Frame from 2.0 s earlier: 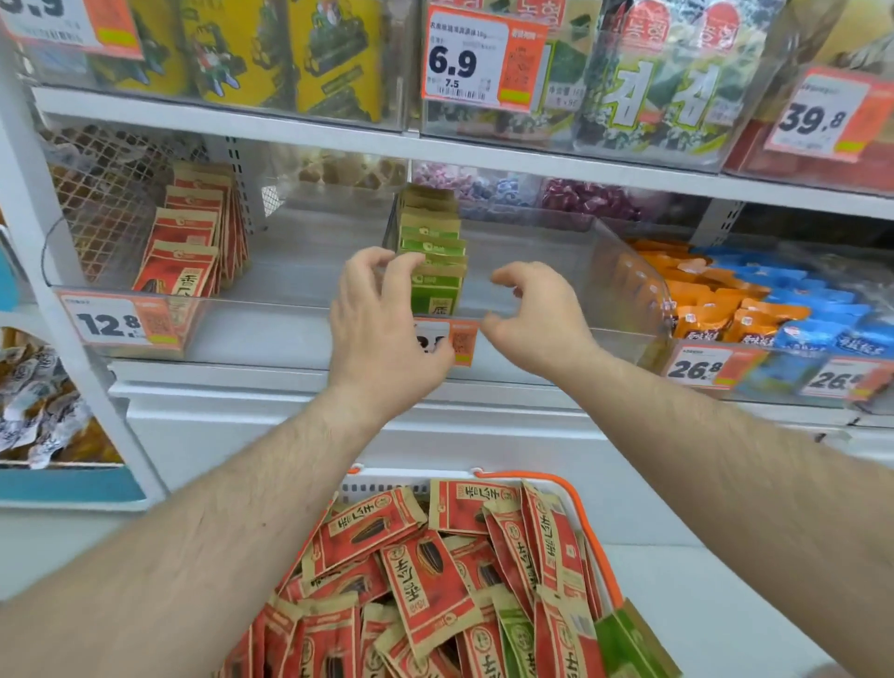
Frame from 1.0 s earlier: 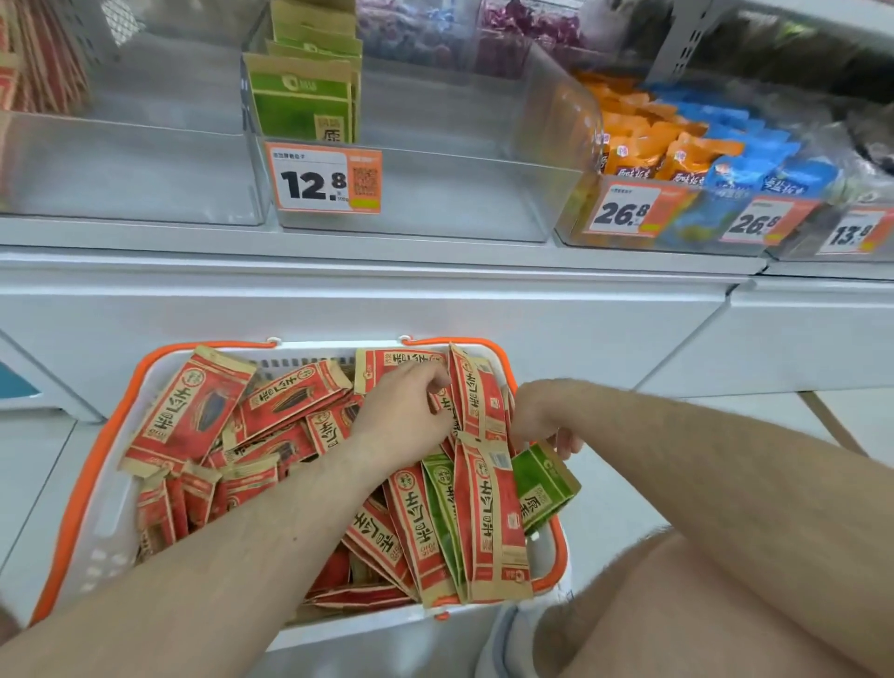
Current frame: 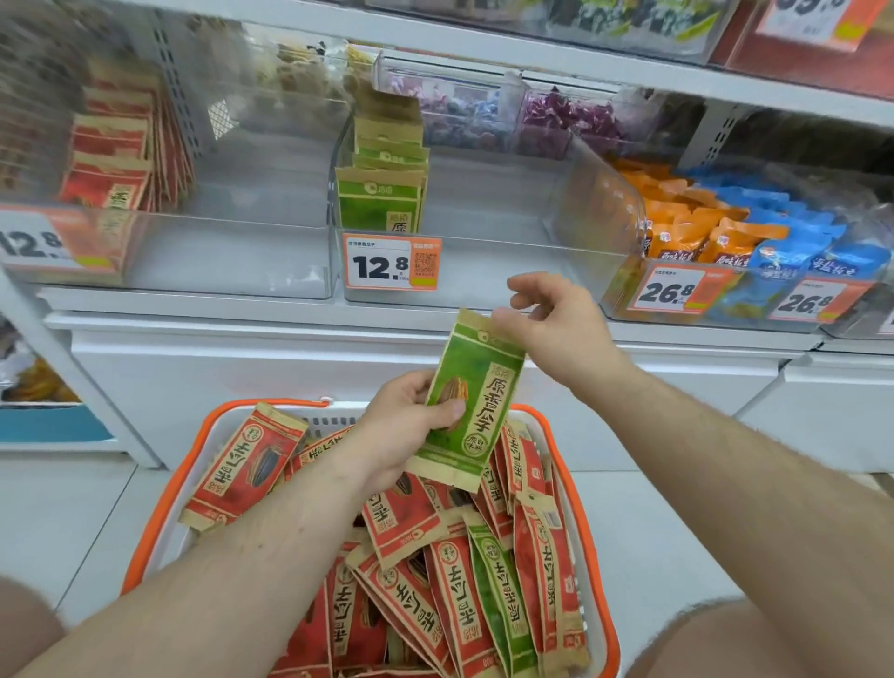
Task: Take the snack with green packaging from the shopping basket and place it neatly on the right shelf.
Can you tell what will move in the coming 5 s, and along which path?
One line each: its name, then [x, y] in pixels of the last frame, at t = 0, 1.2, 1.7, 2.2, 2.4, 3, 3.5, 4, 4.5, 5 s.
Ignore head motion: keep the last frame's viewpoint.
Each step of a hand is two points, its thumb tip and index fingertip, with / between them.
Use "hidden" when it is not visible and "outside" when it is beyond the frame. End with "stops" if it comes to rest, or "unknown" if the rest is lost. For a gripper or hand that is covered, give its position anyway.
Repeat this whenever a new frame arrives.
green sunflower seed packet: [469, 400] [396, 152] [384, 205] [389, 211] [389, 207] stops
green sunflower seed packet: [500, 594] [500, 594] [500, 594] [500, 594] [500, 594] [500, 594] [502, 607] [433, 487] [392, 410] [421, 356]
left hand: [463, 411]/[466, 388] [348, 158]/[336, 148] [347, 143]/[333, 145] [363, 142]/[348, 145] [366, 165]/[343, 146] [441, 464]/[447, 468] [466, 507]/[446, 505] [382, 436]/[381, 435] [327, 400]/[323, 403] [375, 414]/[369, 402]
right hand: [491, 309]/[502, 283] [412, 145]/[404, 127] [411, 192]/[423, 197] [433, 83]/[370, 167] [446, 88]/[434, 172] [439, 385]/[452, 403] [434, 389]/[438, 398] [443, 378]/[447, 387] [428, 424]/[445, 417] [459, 357]/[459, 355]

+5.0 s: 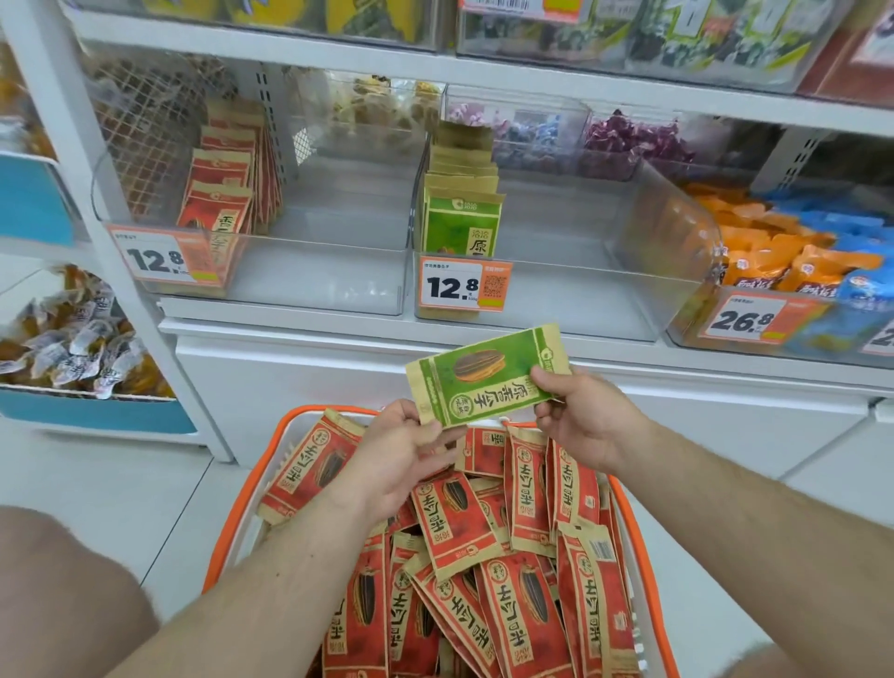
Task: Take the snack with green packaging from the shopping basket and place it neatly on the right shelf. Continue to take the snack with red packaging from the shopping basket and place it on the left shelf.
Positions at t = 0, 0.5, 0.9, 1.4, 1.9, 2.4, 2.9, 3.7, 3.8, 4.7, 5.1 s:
green sunflower seed packet: [489, 375] [487, 347] [535, 150] [475, 187] [464, 216] [457, 221] stops
left hand: [441, 427]/[436, 416] [458, 367]/[457, 356] [419, 184]/[423, 167] [452, 202]/[443, 159] [450, 215]/[437, 184] [441, 231]/[419, 216] [458, 207]/[421, 188] [416, 165]/[435, 202] [413, 166]/[434, 202] [413, 160]/[423, 194] [357, 296]/[361, 290]
right hand: [525, 377]/[524, 375] [510, 341]/[503, 344] [554, 164]/[552, 146] [484, 191]/[483, 184] [474, 224]/[471, 212] [508, 194]/[508, 209] [511, 118]/[448, 212] [503, 127]/[456, 160] [502, 132]/[451, 169] [521, 132]/[466, 205] [474, 309]/[471, 331]

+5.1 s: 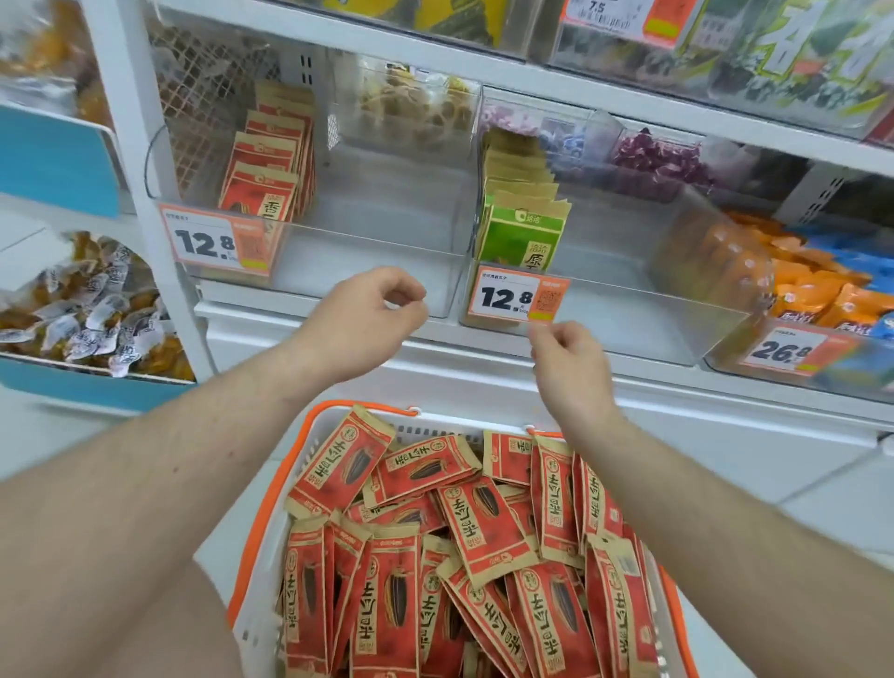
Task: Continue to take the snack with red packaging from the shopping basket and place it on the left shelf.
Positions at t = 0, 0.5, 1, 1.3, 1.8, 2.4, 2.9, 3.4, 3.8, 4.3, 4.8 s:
red sunflower seed packet: [485, 526] [479, 540] [415, 487] [409, 379] [359, 299] [260, 174] [240, 182] [245, 157] [245, 164] [247, 160] [252, 159]
row of red seed packets: [270, 157] [270, 157] [270, 157] [270, 157] [270, 157] [270, 157] [253, 126] [259, 102] [256, 111] stops
left hand: [423, 301]/[426, 295] [408, 388]/[413, 385] [429, 474]/[439, 433] [395, 394]/[394, 379] [350, 311]/[349, 295] [158, 182]/[140, 164] [193, 188]/[158, 156] [202, 179]/[164, 151] [208, 187]/[170, 156] [217, 187]/[181, 161] [218, 188]/[186, 163]
right hand: [534, 323]/[530, 344] [439, 534]/[474, 521] [456, 491]/[385, 378] [439, 398]/[462, 280] [362, 307]/[367, 308] [272, 178]/[277, 184] [237, 231]/[241, 221] [229, 206]/[259, 172] [224, 217]/[272, 181] [244, 209]/[281, 176] [235, 214]/[275, 166]

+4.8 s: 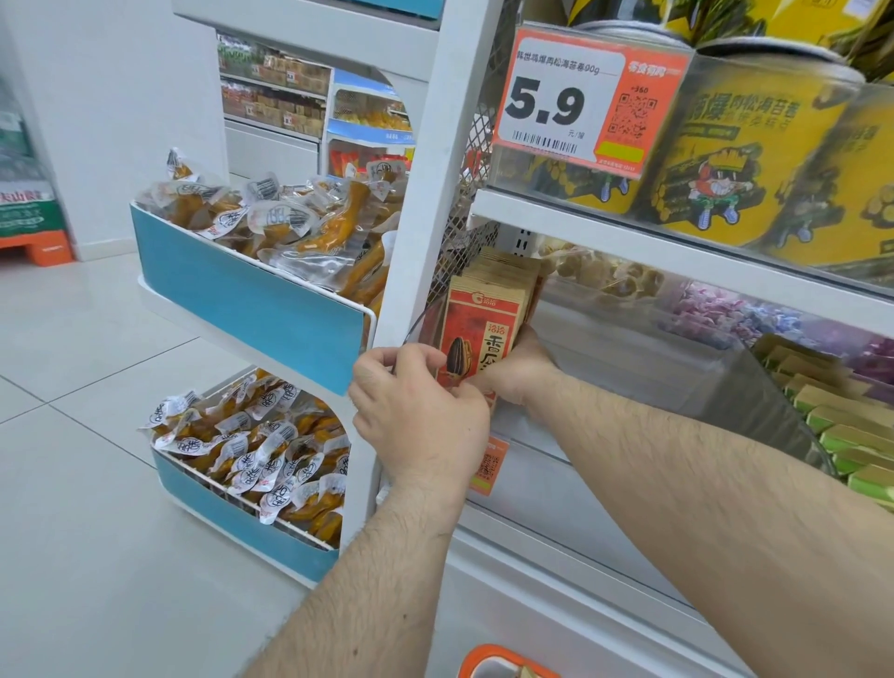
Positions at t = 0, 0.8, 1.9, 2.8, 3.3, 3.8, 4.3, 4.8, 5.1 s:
row of red seed packets: [503, 287] [502, 288] [504, 290] [502, 289] [502, 286] [502, 306] stops
left hand: [460, 383]/[440, 356] [464, 381]/[439, 355] [461, 381]/[438, 355] [460, 387]/[443, 361] [463, 386]/[443, 358] [514, 440]/[525, 424] outside outside outside
right hand: [449, 391]/[492, 337] [462, 392]/[469, 375] [466, 379]/[474, 362] [452, 387]/[489, 346] [462, 403]/[491, 361] [592, 438]/[588, 436] outside outside outside

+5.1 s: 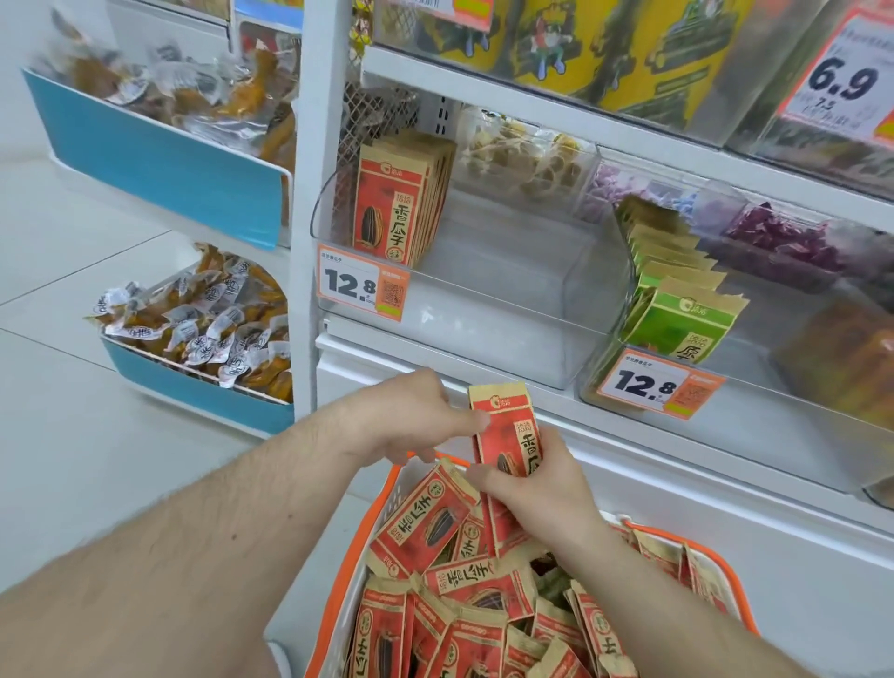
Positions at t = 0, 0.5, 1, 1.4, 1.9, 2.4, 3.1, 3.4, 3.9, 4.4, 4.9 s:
red sunflower seed packet: [508, 454] [487, 440] [543, 466] [580, 475] [564, 548] [506, 487] [484, 237] [420, 189] [380, 209] stops
red sunflower seed packet: [425, 520] [425, 520] [435, 518] [457, 538] [445, 548] [482, 397] [299, 247] [261, 232] [266, 217] [283, 204] [289, 205]
left hand: [492, 416]/[456, 418] [477, 403]/[470, 416] [435, 506]/[423, 481] [447, 546]/[438, 528] [449, 546]/[460, 515] [496, 358]/[479, 311] [278, 221]/[298, 212] [233, 206]/[242, 194] [241, 195]/[252, 184] [256, 180]/[269, 171] [265, 181]/[277, 169]
right hand: [464, 466]/[503, 436] [494, 451]/[494, 433] [545, 473]/[546, 461] [578, 475]/[579, 465] [567, 547]/[569, 528] [510, 495]/[513, 477] [494, 263]/[495, 240] [434, 212]/[434, 194] [386, 239]/[400, 228] [383, 244]/[411, 227] [380, 241]/[414, 220]

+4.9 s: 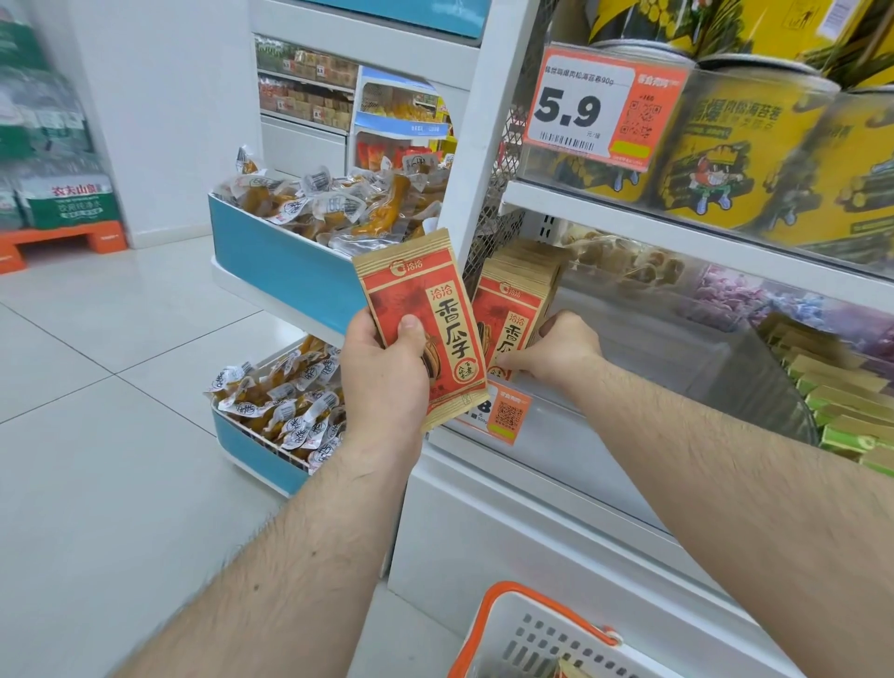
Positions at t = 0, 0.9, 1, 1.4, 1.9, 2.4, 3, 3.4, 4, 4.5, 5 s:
red sunflower seed packet: [503, 324] [479, 322] hidden hidden hidden hidden hidden hidden hidden hidden hidden
red sunflower seed packet: [423, 330] [535, 306] [516, 313] [493, 327] [493, 327] [496, 338] stops
red sunflower seed packet: outside outside outside outside outside outside outside outside outside [625, 560] [612, 468]
left hand: [404, 307]/[417, 297] [395, 311]/[416, 311] [402, 313]/[423, 315] [417, 318]/[442, 325] [422, 317]/[448, 324] [426, 317]/[451, 326] [519, 400]/[523, 398] [610, 641]/[611, 645] outside [630, 552]/[579, 576] [602, 482]/[597, 437]
right hand: [494, 354]/[532, 335] [540, 337]/[546, 325] [520, 346]/[530, 334] [495, 369]/[514, 346] [485, 373]/[516, 345] [481, 375]/[503, 353] [558, 348]/[590, 350] outside outside [673, 584]/[663, 598] [657, 515]/[674, 485]

